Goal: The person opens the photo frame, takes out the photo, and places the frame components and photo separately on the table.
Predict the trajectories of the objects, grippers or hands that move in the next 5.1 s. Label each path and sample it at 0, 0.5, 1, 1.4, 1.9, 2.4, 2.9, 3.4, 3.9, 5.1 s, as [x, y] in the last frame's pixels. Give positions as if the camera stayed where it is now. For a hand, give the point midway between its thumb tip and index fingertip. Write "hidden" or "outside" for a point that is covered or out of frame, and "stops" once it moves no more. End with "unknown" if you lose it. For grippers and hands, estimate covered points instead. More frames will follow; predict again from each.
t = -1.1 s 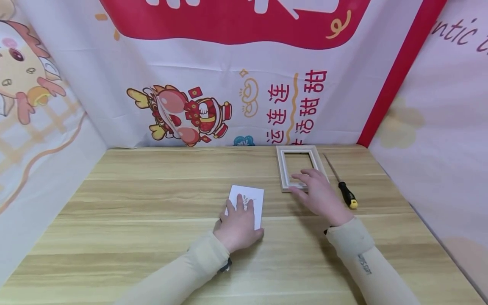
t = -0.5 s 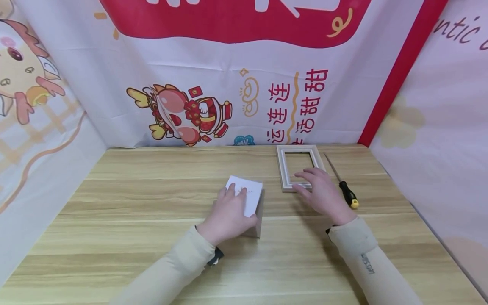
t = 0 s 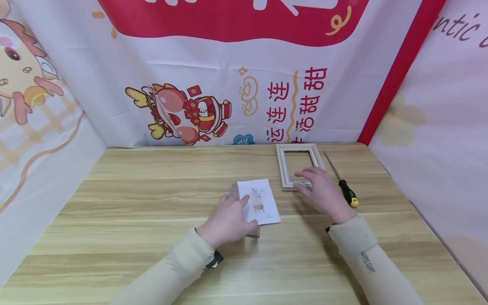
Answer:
white photo with plant illustration: [258, 202] [262, 201] [262, 201] [262, 201] [262, 201] [261, 201] [261, 202] [265, 207] [268, 209] [262, 149]
clear frame pane: [239, 199] [213, 178] [190, 165] stops
left hand: [249, 208] [226, 180] [197, 164] [193, 166] [196, 168] [199, 166] [216, 193] [218, 198] unknown
right hand: [291, 179] [291, 179] [288, 182] [284, 189] [282, 196] [272, 204] [264, 207] [267, 207] [270, 210] [268, 150]

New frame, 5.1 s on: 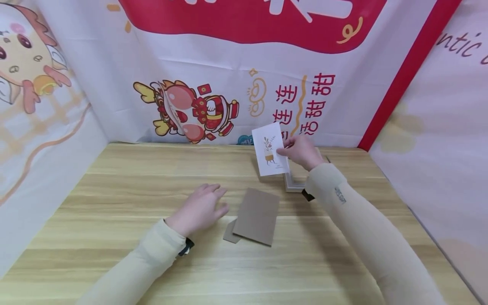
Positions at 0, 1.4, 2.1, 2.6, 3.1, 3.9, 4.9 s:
white photo with plant illustration: [270, 150] [260, 169] stops
brown frame backing with stand: [256, 217] [260, 212] [261, 217] [263, 217] [264, 218] [239, 202] [230, 182]
left hand: [224, 198] [249, 222] [265, 233] [266, 219] [263, 223] [227, 202] [208, 180]
right hand: [276, 152] [269, 162] [266, 163] [287, 174] [299, 187] [306, 188] [306, 186]

